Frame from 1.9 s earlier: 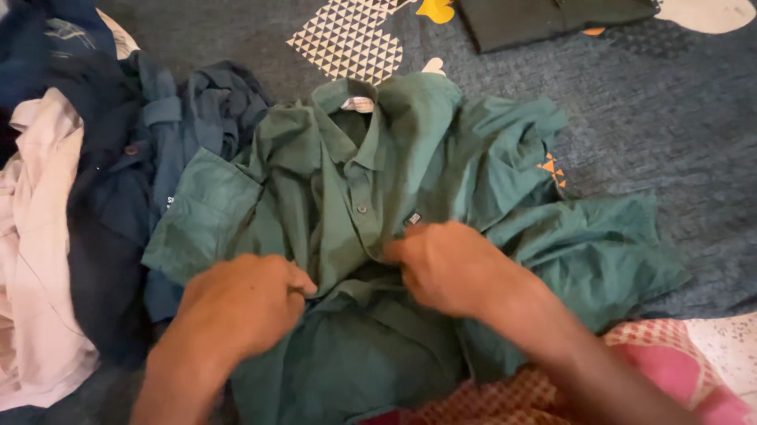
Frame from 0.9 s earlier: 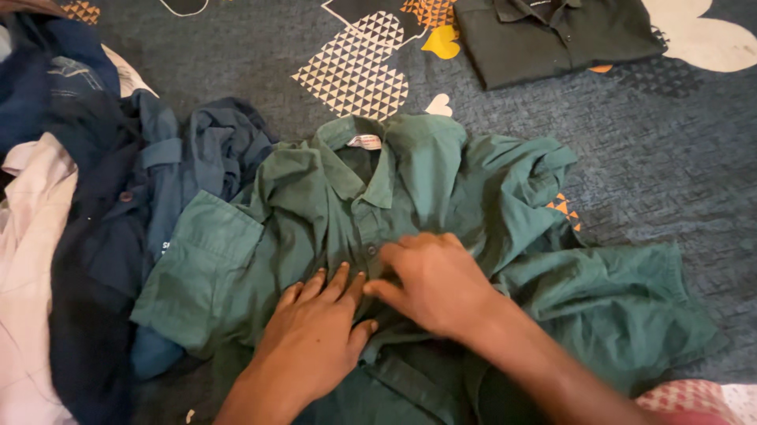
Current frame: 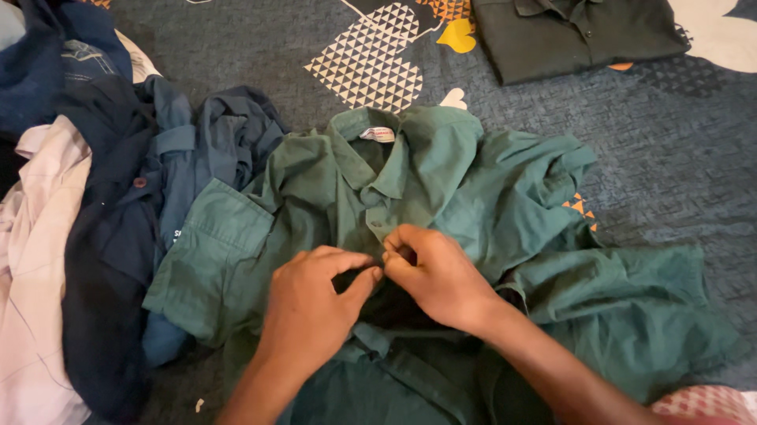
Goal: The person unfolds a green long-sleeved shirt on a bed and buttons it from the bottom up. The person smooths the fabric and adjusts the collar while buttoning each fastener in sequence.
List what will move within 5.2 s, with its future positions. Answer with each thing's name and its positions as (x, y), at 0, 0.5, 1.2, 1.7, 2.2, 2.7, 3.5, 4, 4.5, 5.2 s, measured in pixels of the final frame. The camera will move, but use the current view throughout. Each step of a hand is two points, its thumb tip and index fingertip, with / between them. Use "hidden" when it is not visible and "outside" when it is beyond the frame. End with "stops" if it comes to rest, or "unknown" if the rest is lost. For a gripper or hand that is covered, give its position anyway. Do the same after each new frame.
green long-sleeved shirt: (408, 269) (406, 270) (408, 267) (412, 278) stops
left hand: (372, 274)/(365, 261) (357, 257)/(357, 245) (389, 303)/(380, 239) (365, 318)/(358, 309) (388, 324)/(357, 335) (382, 290)/(366, 282) (369, 273)/(358, 262) (367, 276)/(359, 270) (339, 276)/(339, 248) (322, 280)/(316, 271)
right hand: (389, 260)/(396, 259) (389, 251)/(392, 254) (419, 249)/(422, 236) (414, 259)/(418, 245) (415, 294)/(426, 268) (394, 269)/(406, 267) (388, 268)/(397, 263) (389, 276)/(394, 260) (408, 266)/(417, 254) (457, 235)/(469, 223)

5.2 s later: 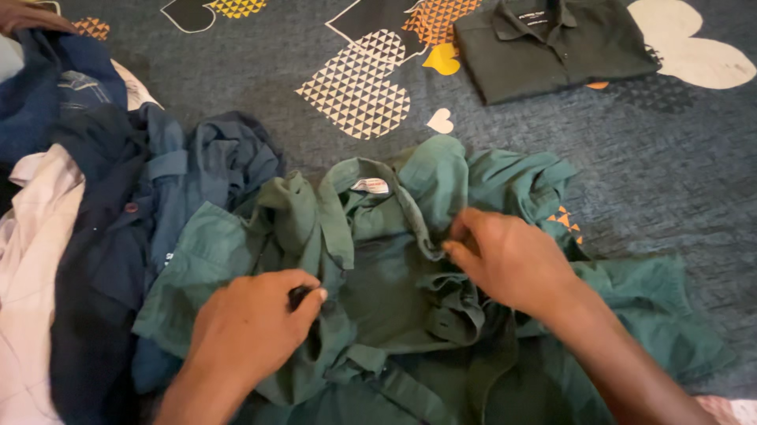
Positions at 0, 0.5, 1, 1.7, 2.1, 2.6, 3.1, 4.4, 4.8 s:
left hand: (318, 297)/(312, 288) (297, 310)/(290, 309) (231, 292)/(221, 281) (269, 269)/(267, 241) (279, 262)/(285, 244) (306, 291)/(336, 269) (234, 230)/(233, 215) (387, 312)/(365, 250) (344, 275)/(325, 263)
right hand: (450, 250)/(462, 238) (396, 268)/(404, 246) (405, 277)/(421, 259) (548, 200)/(541, 175) (519, 207)/(485, 178) (373, 305)/(371, 285) (436, 255)/(433, 236) (437, 247)/(427, 220) (432, 271)/(420, 244)

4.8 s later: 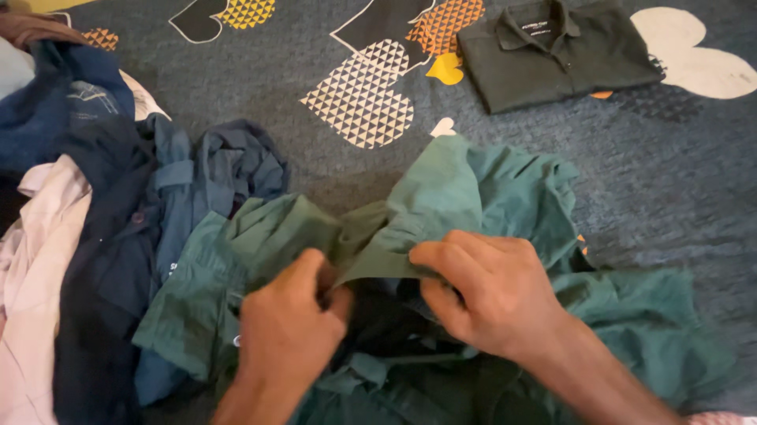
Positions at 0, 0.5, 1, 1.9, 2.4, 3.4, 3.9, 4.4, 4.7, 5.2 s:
green long-sleeved shirt: (414, 301) (416, 296) (413, 303) (385, 255) (389, 271) (411, 261) (429, 248) (426, 251) (418, 264) (422, 272)
slate-blue garment: (205, 185) (205, 185) (205, 185) (205, 185) (205, 185) (214, 178) (168, 150) (193, 153) (189, 175) (189, 175)
left hand: (344, 286)/(325, 274) (260, 242)/(255, 236) (296, 251)/(359, 246) (344, 297)/(336, 247) (396, 337)/(391, 289) (244, 218)/(247, 198) (191, 187)/(176, 162) (244, 197)/(230, 173) (310, 232)/(301, 212) (290, 171)/(300, 178)
right hand: (430, 283)/(418, 256) (410, 320)/(382, 270) (358, 335)/(382, 275) (382, 94)/(396, 73) (389, 248)/(388, 218) (364, 225)/(381, 197) (369, 221)/(387, 184) (376, 226)/(390, 187) (383, 269)/(389, 221) (410, 315)/(403, 267)

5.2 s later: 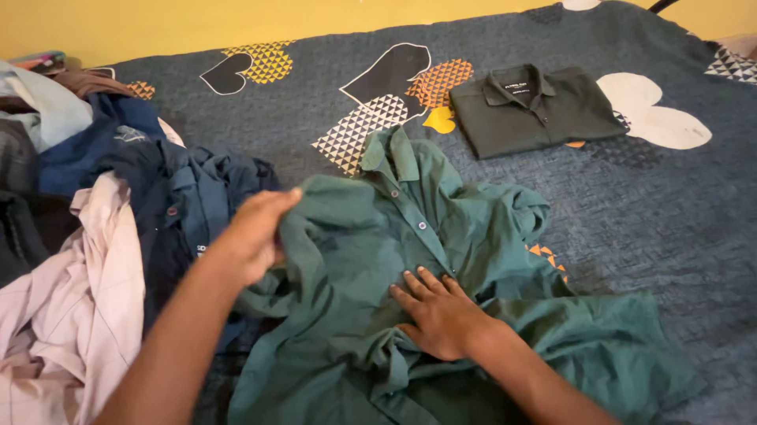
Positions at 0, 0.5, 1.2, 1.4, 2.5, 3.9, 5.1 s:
left hand: (300, 196)/(308, 202) (156, 123)/(102, 93) (230, 254)/(234, 240) (142, 177)/(144, 166) (400, 292)/(399, 264) (370, 272)/(370, 242) (381, 274)/(368, 233)
right hand: (403, 330)/(397, 286) (393, 315)/(388, 289) (398, 322)/(397, 302) (399, 319)/(397, 301) (513, 219)/(515, 208) (434, 247)/(417, 224) (618, 179)/(671, 139)

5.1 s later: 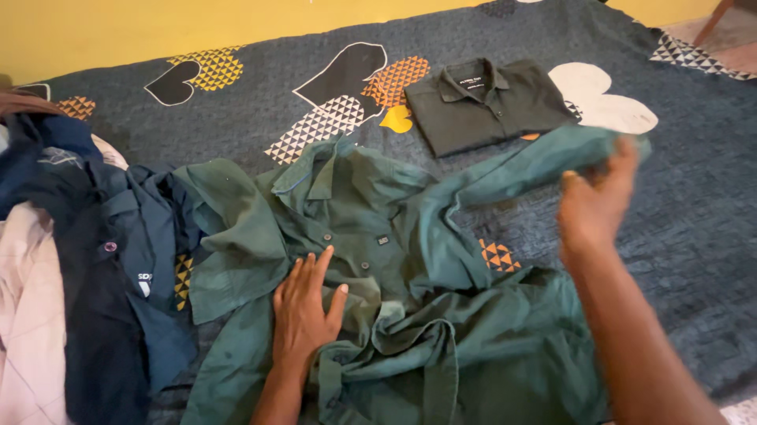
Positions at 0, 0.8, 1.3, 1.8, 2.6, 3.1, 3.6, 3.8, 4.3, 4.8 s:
green long-sleeved shirt: (378, 289) (373, 284) (366, 269) (373, 249) (367, 249) (370, 256) (372, 262) (369, 252) (362, 255) (361, 259)
left hand: (343, 289)/(326, 248) (336, 270)/(320, 234) (306, 205)/(301, 215) (323, 165)/(327, 151) (262, 176)/(249, 174) (314, 195)/(301, 168) (272, 270)/(242, 265) (265, 239)/(255, 253) (282, 231)/(255, 195) (242, 317)/(242, 287)
right hand: (568, 174)/(613, 132) (441, 213)/(454, 200) (398, 163)/(406, 166) (406, 143)/(428, 106) (398, 182)/(407, 176) (367, 206)/(372, 171) (421, 228)/(452, 193) (424, 200)/(439, 186) (380, 224)/(387, 177) (364, 376)/(352, 302)

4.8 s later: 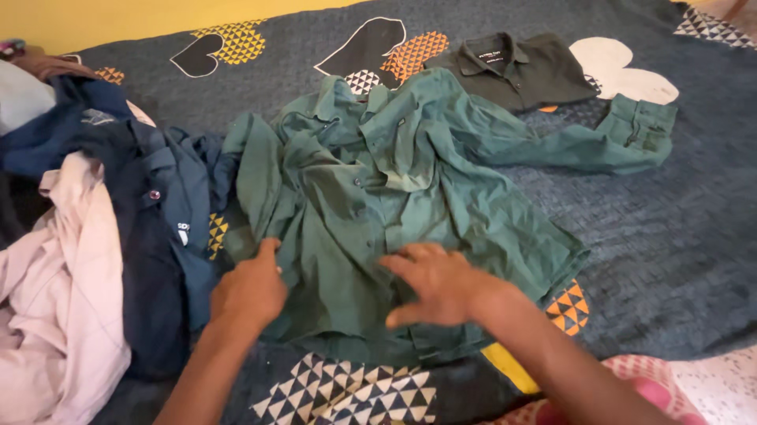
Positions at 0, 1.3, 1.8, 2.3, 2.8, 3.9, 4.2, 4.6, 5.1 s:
green long-sleeved shirt: (390, 218) (389, 238) (384, 239) (387, 238) (388, 234) (384, 230) (384, 231) (382, 231) (380, 224)
left hand: (277, 270)/(276, 244) (373, 307)/(369, 297) (366, 296)/(364, 290) (376, 288)/(379, 289) (373, 291)/(379, 288) (365, 280)/(362, 267) (367, 280)/(355, 264) (366, 282)/(357, 264) (350, 404)/(358, 350)
right hand: (394, 323)/(381, 258) (385, 311)/(390, 283) (397, 287)/(398, 277) (397, 280)/(397, 286) (392, 289)/(393, 289) (376, 283)/(383, 278) (376, 279)/(382, 272) (376, 286)/(391, 281) (436, 365)/(403, 297)

